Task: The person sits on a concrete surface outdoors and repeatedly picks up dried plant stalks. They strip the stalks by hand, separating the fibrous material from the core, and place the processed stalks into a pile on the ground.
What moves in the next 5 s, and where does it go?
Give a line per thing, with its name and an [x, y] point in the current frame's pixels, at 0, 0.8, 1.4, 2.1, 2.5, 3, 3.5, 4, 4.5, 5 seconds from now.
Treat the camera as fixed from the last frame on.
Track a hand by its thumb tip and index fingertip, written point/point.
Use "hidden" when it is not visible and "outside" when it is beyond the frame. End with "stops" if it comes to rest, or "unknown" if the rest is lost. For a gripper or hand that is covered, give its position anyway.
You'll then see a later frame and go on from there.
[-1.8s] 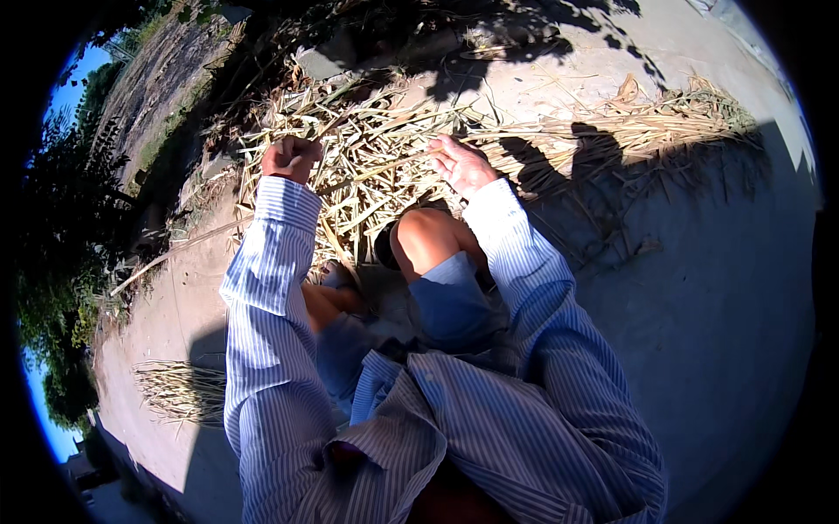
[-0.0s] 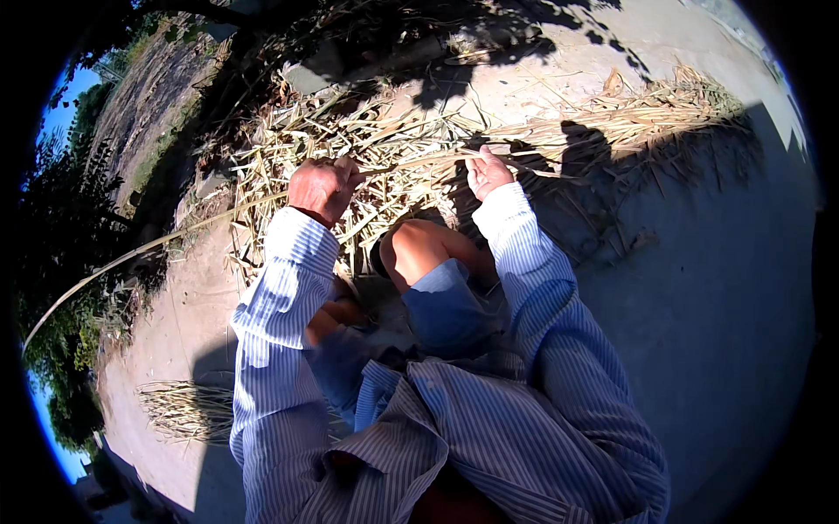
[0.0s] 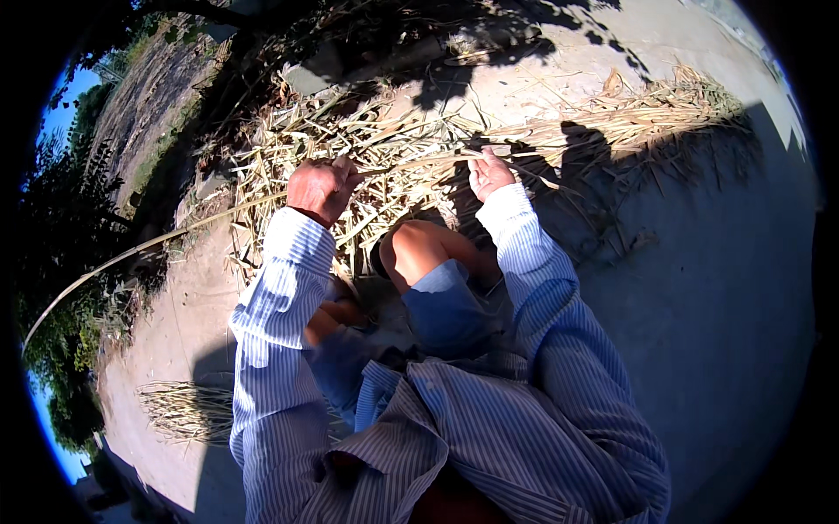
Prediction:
long reed stalk with green leaves: [357, 174] [363, 183] [355, 191] [339, 104] [362, 167] [391, 160] [396, 165] [412, 170] [430, 170] [426, 171]
left hand: [362, 177]/[350, 174] [355, 184]/[345, 182] [332, 196]/[325, 192] [215, 253]/[209, 253] [342, 188]/[331, 188] [364, 180]/[353, 179] [354, 201]/[343, 194] [385, 187]/[382, 181] [390, 189]/[388, 183] [333, 216]/[327, 210]
right hand: [481, 145]/[474, 151] [410, 160]/[406, 166] [445, 157]/[444, 166] [519, 51]/[505, 48] [401, 139]/[396, 132] [429, 130]/[428, 136] [483, 121]/[473, 110] [512, 121]/[502, 116] [490, 135]/[488, 139] [534, 132]/[530, 135]

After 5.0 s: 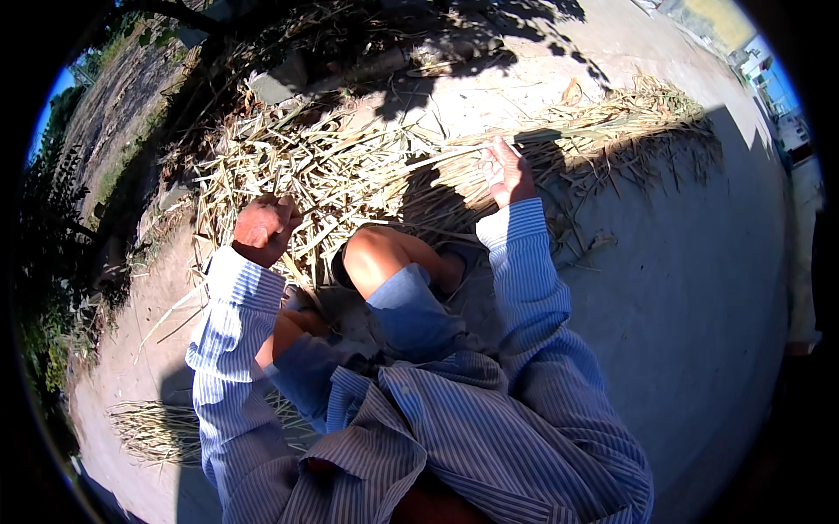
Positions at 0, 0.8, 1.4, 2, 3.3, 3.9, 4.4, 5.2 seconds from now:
long reed stalk with green leaves: [387, 176] [384, 190] [387, 184] [394, 183] [399, 184] [411, 196] stops
left hand: [295, 222]/[289, 215] [318, 229]/[312, 225] [329, 220]/[323, 215] [375, 199]/[369, 193] [323, 207]/[310, 212] [298, 234]/[285, 229] [379, 209]/[363, 204] [369, 225]/[353, 220]
right hand: [493, 137]/[488, 140] [502, 138]/[495, 143] [467, 150]/[460, 151] [442, 157]/[437, 158] [527, 156]/[516, 152] [526, 157]/[523, 169] [486, 157]/[479, 159] [479, 160]/[472, 162]

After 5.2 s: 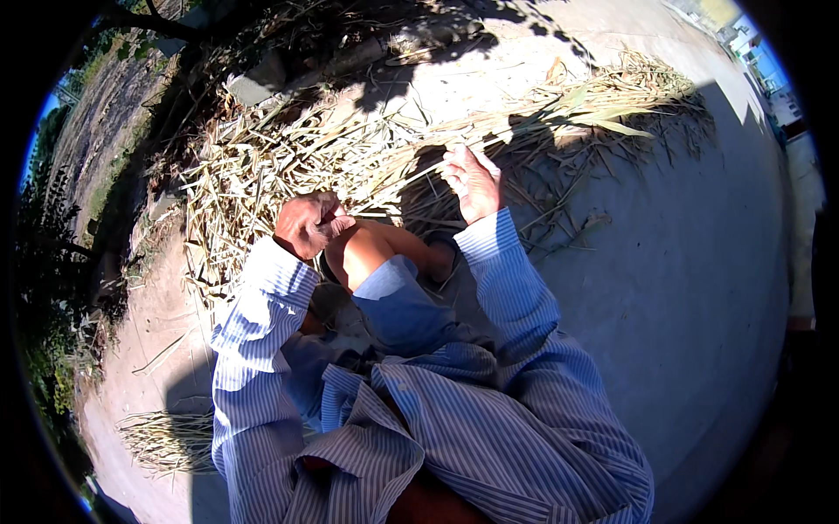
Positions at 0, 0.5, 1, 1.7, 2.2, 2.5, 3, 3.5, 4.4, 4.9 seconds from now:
long reed stalk with green leaves: [393, 189] [392, 184] [395, 189] [407, 191] [405, 200] [404, 197] [405, 199] [361, 215] [173, 317] [235, 441]
green leafy stalk tip: hidden hidden hidden hidden hidden hidden [616, 129] [538, 83] hidden hidden
left hand: [351, 220]/[336, 216] [339, 211]/[325, 210] [324, 222]/[310, 224] [317, 233]/[303, 234] [318, 244]/[301, 245] [290, 251]/[277, 252] [290, 253]/[276, 255] [283, 262]/[263, 263] [241, 295]/[209, 287] [218, 426]/[210, 425]
right hand: [462, 147]/[455, 149] [466, 153]/[456, 148] [501, 157]/[492, 142] [524, 148]/[516, 149] [551, 145]/[545, 154] [566, 142]/[558, 143] [524, 158]/[524, 154] [523, 196]/[529, 191] [502, 243]/[502, 234] [456, 245]/[455, 233]

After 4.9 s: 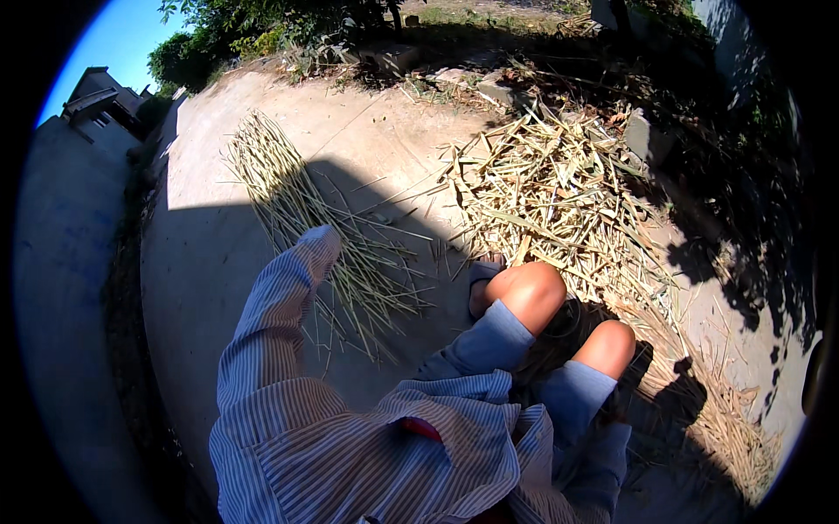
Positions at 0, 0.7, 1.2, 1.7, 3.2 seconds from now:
dry straw-colored stalk: hidden hidden hidden [644, 390] [661, 433]
left hand: [351, 239]/[348, 230] [487, 208]/[484, 193] [627, 302]/[633, 293] [619, 318]/[630, 309] [652, 284]/[648, 273]
right hand: [598, 398]/[607, 393] [593, 412]/[600, 412] [635, 391]/[630, 399] [655, 386]/[650, 389] [625, 438]/[625, 445]

